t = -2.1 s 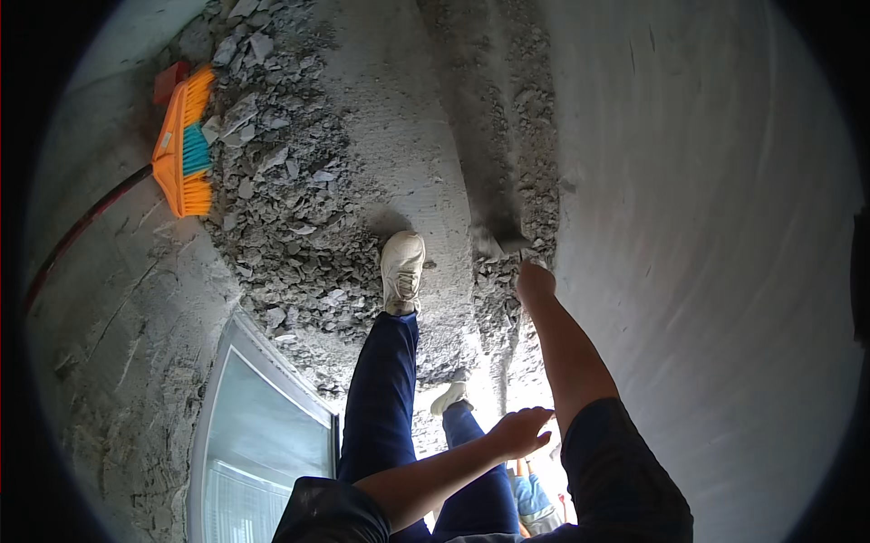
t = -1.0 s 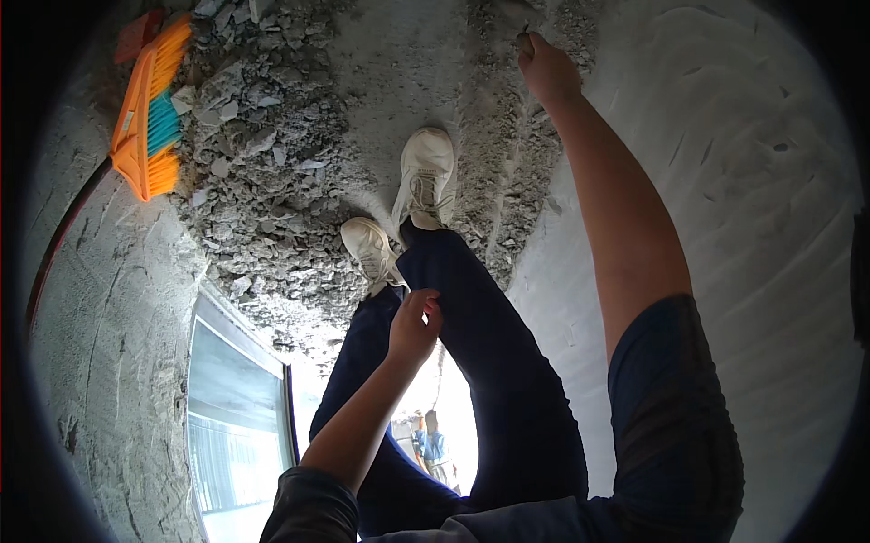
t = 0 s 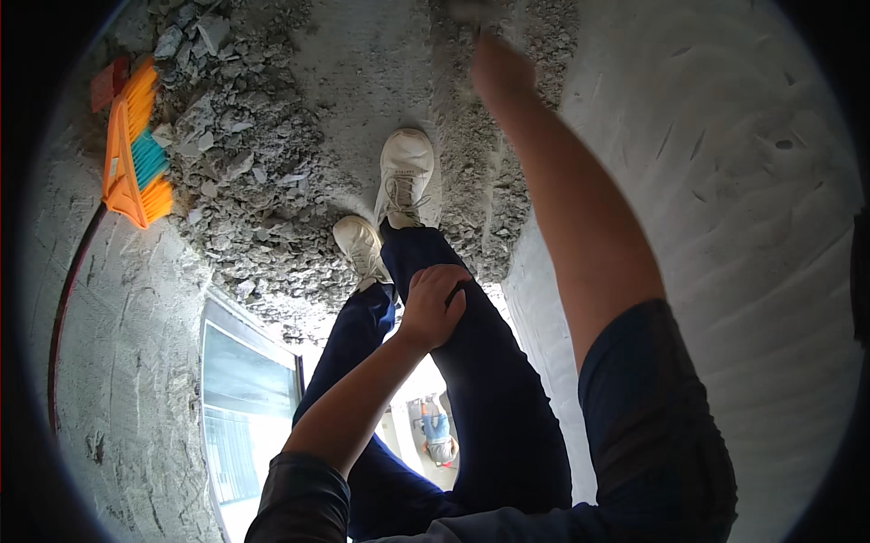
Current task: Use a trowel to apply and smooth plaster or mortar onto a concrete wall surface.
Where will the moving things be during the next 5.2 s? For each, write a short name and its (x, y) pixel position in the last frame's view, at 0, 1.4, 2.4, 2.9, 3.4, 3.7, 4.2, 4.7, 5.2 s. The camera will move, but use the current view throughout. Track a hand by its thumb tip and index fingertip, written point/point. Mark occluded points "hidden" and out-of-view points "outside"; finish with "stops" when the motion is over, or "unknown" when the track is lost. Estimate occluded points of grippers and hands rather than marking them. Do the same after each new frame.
metal trowel with wooden handle: (472, 14) (487, 93) (488, 199) (473, 240) (462, 270) (467, 252) (454, 268) (452, 344) (437, 408)
left hand: (459, 297)/(465, 280) (460, 301)/(461, 285) (364, 424)/(367, 406) (367, 451)/(373, 446) (368, 448)/(375, 444) (372, 446)/(380, 441) (357, 448)/(365, 445) (370, 431)/(376, 429) (354, 435)/(354, 424)
right hand: (481, 52)/(485, 45) (501, 132)/(505, 120) (496, 229)/(499, 225) (494, 160)/(501, 150) (464, 299)/(468, 290) (467, 272)/(472, 270) (455, 289)/(458, 288) (455, 362)/(457, 363) (435, 424)/(433, 425)

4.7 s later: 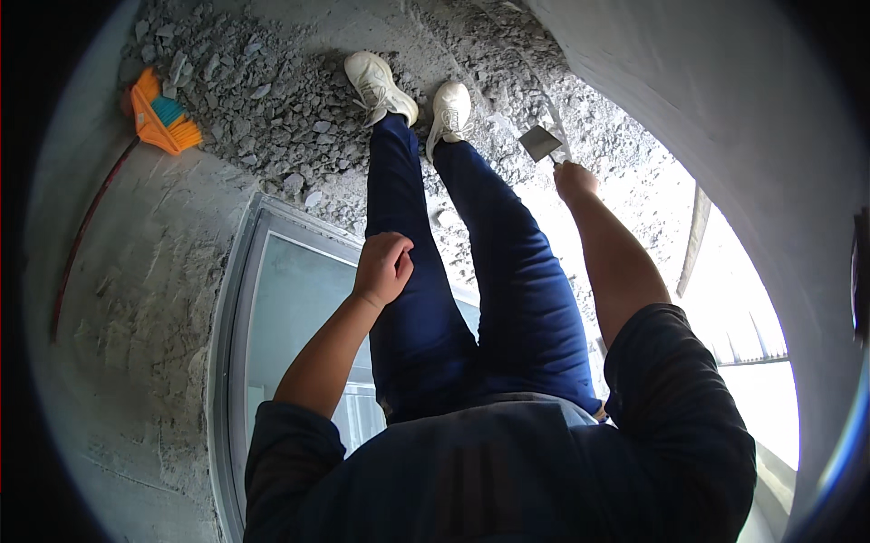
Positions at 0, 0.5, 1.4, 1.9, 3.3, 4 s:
metal trowel with wooden handle: (541, 144) (571, 263) (485, 130) (479, 81) (490, 112) (519, 134)
left hand: (404, 255)/(409, 247) (401, 280)/(401, 264) (448, 188)/(446, 179) (512, 177)/(532, 169) (495, 161)/(512, 156) (497, 160)/(511, 154)
right hand: (557, 168)/(565, 175) (574, 289)/(575, 296) (484, 153)/(478, 155) (484, 98)/(481, 107) (501, 130)/(504, 139) (533, 151)/(538, 156)

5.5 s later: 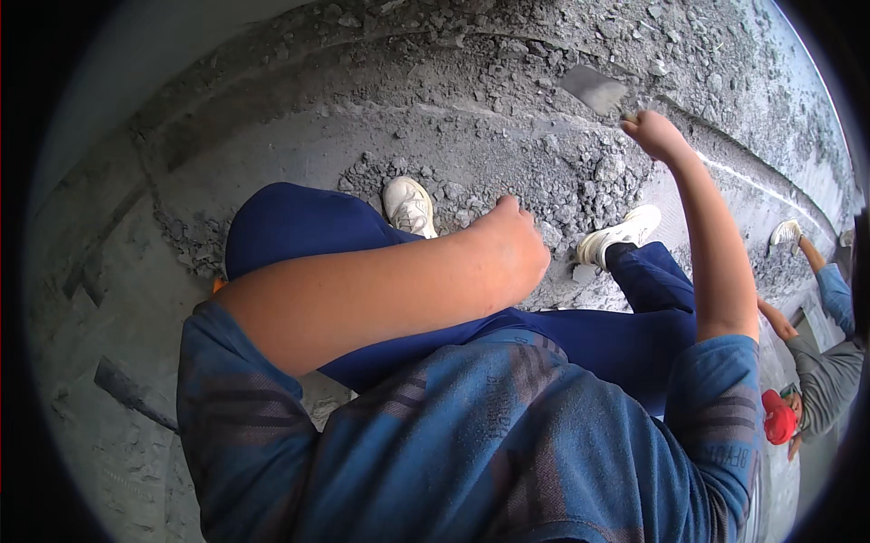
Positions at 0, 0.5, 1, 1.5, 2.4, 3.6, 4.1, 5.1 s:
metal trowel with wooden handle: (598, 92) (383, 70) (619, 117) (430, 68) (404, 74) (618, 104) (640, 141) (613, 133)
left hand: (512, 269)/(515, 258) (482, 300)/(483, 289) (495, 256)/(496, 249) (496, 271)/(495, 263) (491, 290)/(504, 274) (516, 274)/(517, 266) (512, 247)/(514, 223) (597, 119)/(603, 134)
right hand: (621, 121)/(638, 131) (421, 78)/(426, 83) (625, 149)/(639, 163) (468, 85)/(475, 93) (436, 90)/(445, 88) (653, 119)/(655, 120) (673, 158)/(682, 147) (636, 135)/(645, 130)

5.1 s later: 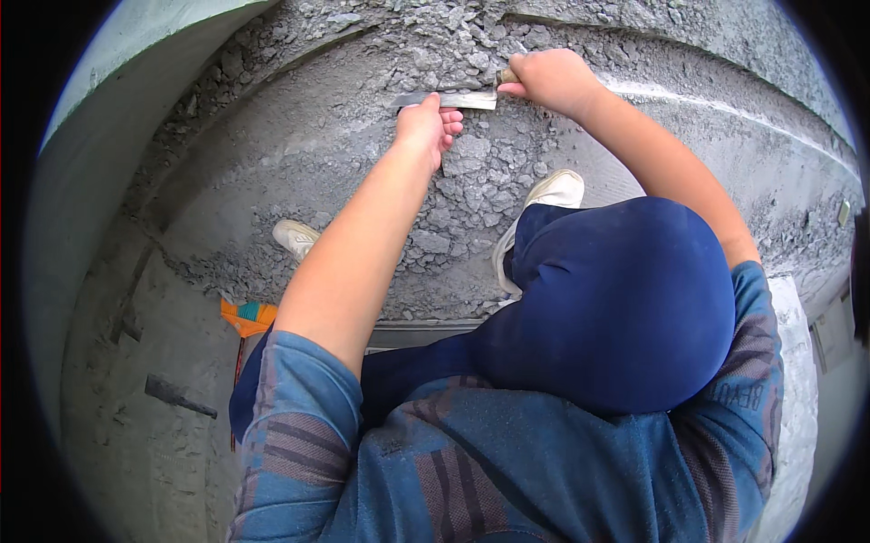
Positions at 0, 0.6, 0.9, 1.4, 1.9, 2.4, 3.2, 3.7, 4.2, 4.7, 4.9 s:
metal trowel with wooden handle: (465, 99) (464, 94) (454, 82) (446, 90) (465, 80) (491, 89) (538, 108) (517, 100) (505, 79) (653, 68) (693, 72)
left hand: (433, 92)/(451, 106) (429, 86)/(443, 100) (416, 67)/(424, 79) (406, 86)/(411, 96) (429, 73)/(436, 82) outside (506, 97)/(518, 120) (307, 211)/(318, 218) (297, 216)/(302, 205) (304, 238)/(309, 219) (305, 241)/(310, 226)
right hand: (502, 90)/(529, 73) (524, 97)/(539, 95) (509, 84)/(521, 72) (501, 88)/(514, 71) (505, 79)/(527, 72) outside (582, 100)/(604, 101) (541, 123)/(559, 121) (528, 104)/(537, 98) (704, 52)/(713, 45) (745, 116)/(749, 108)

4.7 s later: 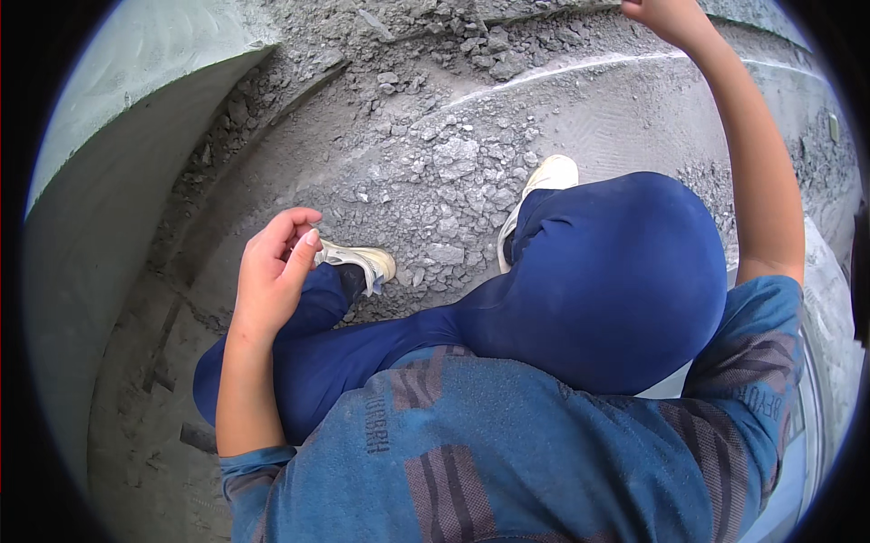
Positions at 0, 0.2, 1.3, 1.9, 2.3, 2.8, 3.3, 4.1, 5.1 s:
metal trowel with wooden handle: (600, 38) (637, 30) (578, 31) (506, 57) (534, 48) (567, 41) (529, 48) (500, 56) outside
left hand: (314, 234)/(318, 220) (315, 240)/(320, 228) (347, 270)/(352, 260) (348, 276)/(350, 265) (349, 272)/(351, 257) (344, 276)/(347, 263) (355, 303)/(355, 291) (370, 383)/(363, 357) (304, 442)/(283, 415)
right hand: (628, 1)/outside (696, 51)/(696, 41) (617, 34)/(616, 25) (524, 63)/(523, 55) outside (621, 49)/(621, 42) (573, 52)/(575, 42) (524, 58)/(525, 45) outside

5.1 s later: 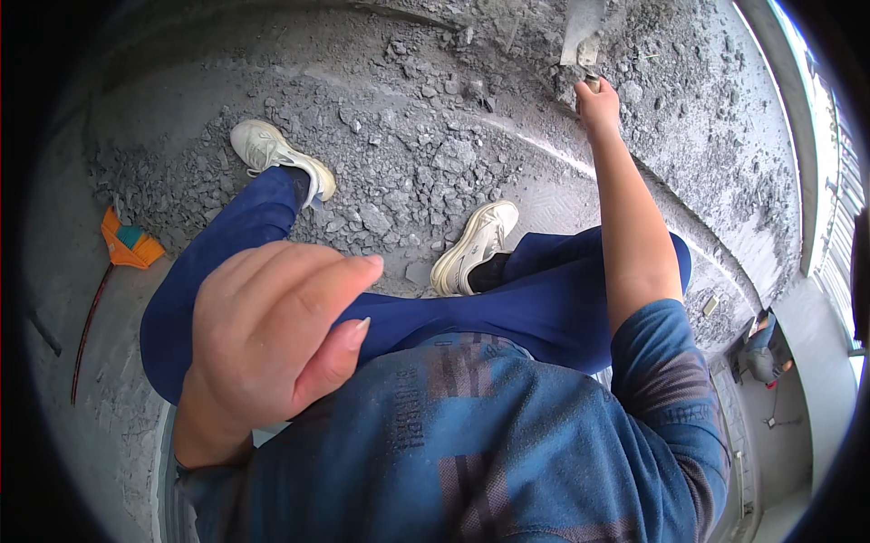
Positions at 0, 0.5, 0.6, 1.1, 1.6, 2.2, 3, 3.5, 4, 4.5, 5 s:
metal trowel with wooden handle: (582, 41) (534, 116) (528, 115) (443, 76) (553, 43) (533, 108) (481, 78) (559, 39) (344, 82) (485, 57) (406, 83)
left hand: (351, 330)/(364, 279) (200, 326)/(186, 262) (211, 310)/(197, 254) (214, 330)/(201, 273) (214, 363)/(204, 300) (218, 343)/(207, 283) (213, 327)/(202, 272) (208, 366)/(199, 299) (201, 360)/(196, 304) (205, 374)/(198, 307) (195, 401)/(185, 328)
right hand: (577, 85)/(581, 87) (566, 145)/(572, 142) (551, 140)/(559, 136) (457, 94)/(464, 85) (535, 91)/(537, 94) (558, 139)/(568, 137) (490, 100)/(503, 98) (557, 88)/(560, 90) (367, 97)/(381, 109) (518, 81)/(529, 101) (444, 94)/(446, 119)

